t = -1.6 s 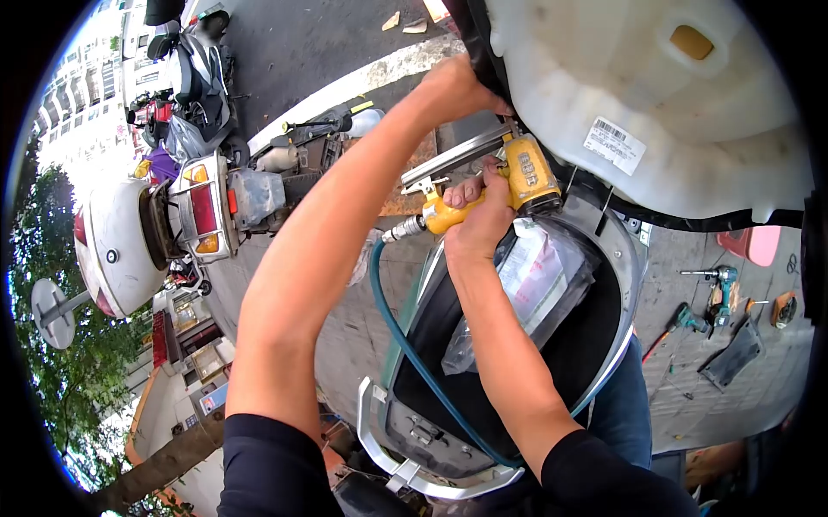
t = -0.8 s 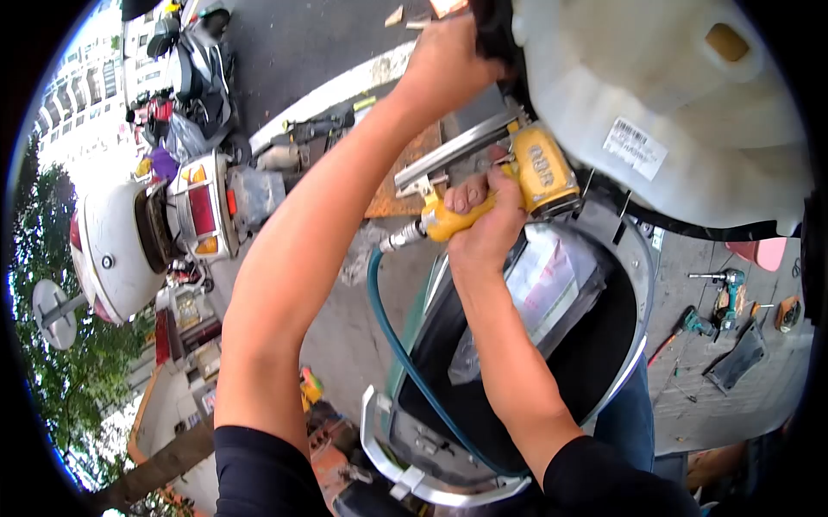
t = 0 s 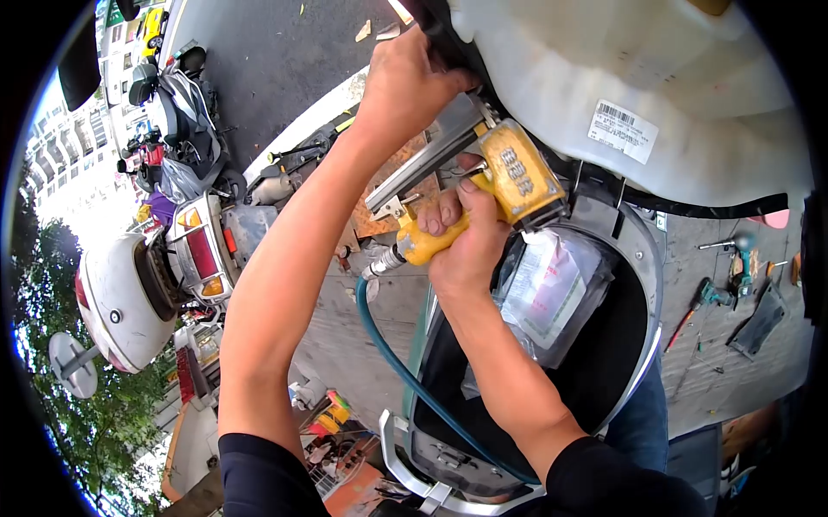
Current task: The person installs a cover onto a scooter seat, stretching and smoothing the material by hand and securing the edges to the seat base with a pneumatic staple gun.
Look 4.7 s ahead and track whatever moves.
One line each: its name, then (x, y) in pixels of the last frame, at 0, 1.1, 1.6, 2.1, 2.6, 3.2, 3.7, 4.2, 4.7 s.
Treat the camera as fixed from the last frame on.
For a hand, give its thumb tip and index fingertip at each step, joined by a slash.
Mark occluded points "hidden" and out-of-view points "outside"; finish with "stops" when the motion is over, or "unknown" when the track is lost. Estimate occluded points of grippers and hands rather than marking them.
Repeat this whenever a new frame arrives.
yellow pneumatic staple gun: (489, 184) (468, 197) (474, 175) (470, 179) (687, 362) hidden hidden hidden hidden
scooter seat with silver red-trimmed cover: (627, 84) (639, 39) (640, 55) (649, 56) hidden hidden (486, 478) (468, 479) (499, 455)
blue air hose: (408, 377) (394, 404) (394, 389) (403, 392) (488, 437) (757, 389) (723, 450) (746, 450) (721, 449)
left hand: (469, 80)/(447, 60) (435, 68)/(425, 45) (446, 58)/(436, 37) (444, 64)/(421, 49) unknown
right hand: (468, 187)/(464, 163) (461, 189)/(454, 169) (462, 168)/(453, 149) (456, 169)/(452, 150) (746, 336)/(729, 329) unknown

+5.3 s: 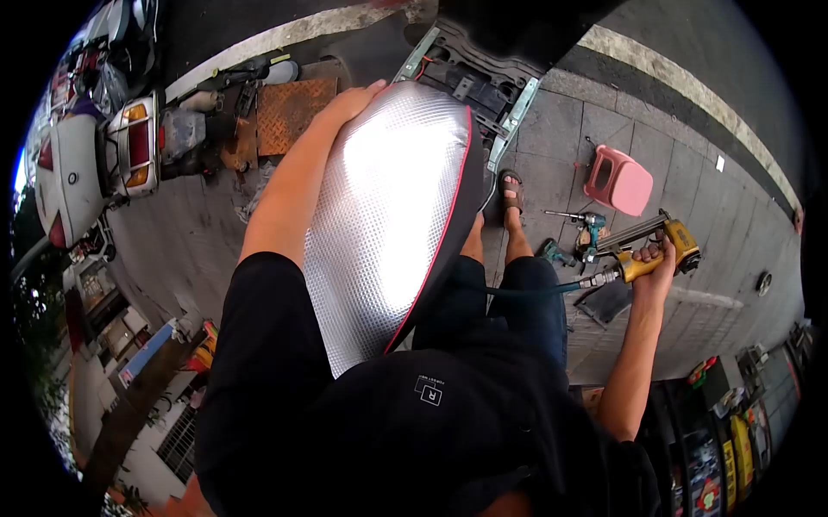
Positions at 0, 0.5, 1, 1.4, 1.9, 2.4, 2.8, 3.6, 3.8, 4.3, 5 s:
yellow pneumatic staple gun: (655, 251) (580, 204) (545, 186) (526, 182) stops
scooter seat with silver red-trimmed cover: (388, 220) (343, 235) (337, 224) (348, 251) (325, 259) (341, 283) (309, 320) (351, 265) (358, 260) (354, 262) (361, 260)
blue air hose: (530, 292) (497, 242) (492, 264) (417, 323) stops
left hand: (383, 82)/(372, 97) (230, 302)/(242, 300) (244, 378)/(250, 363) (253, 383)/(258, 366) (251, 416)/(244, 386) (305, 360)/(296, 361) (280, 346)/(255, 342) (330, 272)/(295, 259) (331, 236)/(289, 225) (315, 193)/(295, 188) (308, 176)/(302, 180)
right hand: (665, 236)/(658, 230) (583, 195)/(580, 195) (540, 189)/(539, 190) (542, 133)/(539, 129) (440, 79)/(435, 87) (401, 134)/(416, 106) (302, 273)/(274, 252) (356, 203)/(355, 165) (348, 245)/(340, 208) (378, 150)/(398, 116) (379, 150)/(396, 117)

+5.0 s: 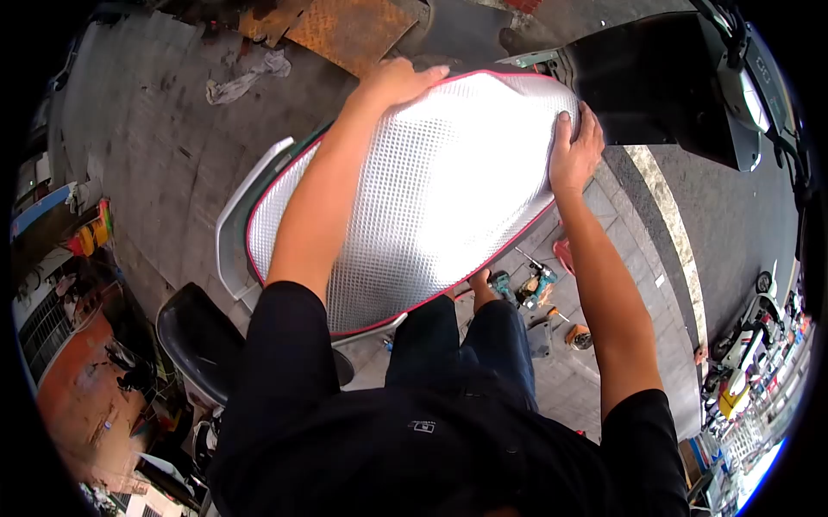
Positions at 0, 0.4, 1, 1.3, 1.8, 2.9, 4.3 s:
yellow pneumatic staple gun: (532, 214) (532, 214) (532, 214) (532, 214) (532, 214) (416, 258) (532, 313)
scooter seat with silver red-trimmed cover: (420, 200) (413, 192) (431, 183) stops
blue air hose: (334, 298) (334, 298) (334, 298) (334, 298) (334, 298) (335, 274) hidden
left hand: (448, 74)/(405, 72) (424, 65)/(397, 76) (402, 266)/(386, 235) (491, 238)/(498, 200) (524, 214)/(526, 167) (516, 205)/(526, 172) (532, 223)/(542, 179)
right hand: (563, 116)/(585, 105) (563, 115)/(585, 104) (545, 348)/(548, 354) (557, 314)/(550, 318) (492, 223)/(488, 227) (371, 297)/(373, 299) (796, 287)/(795, 277)

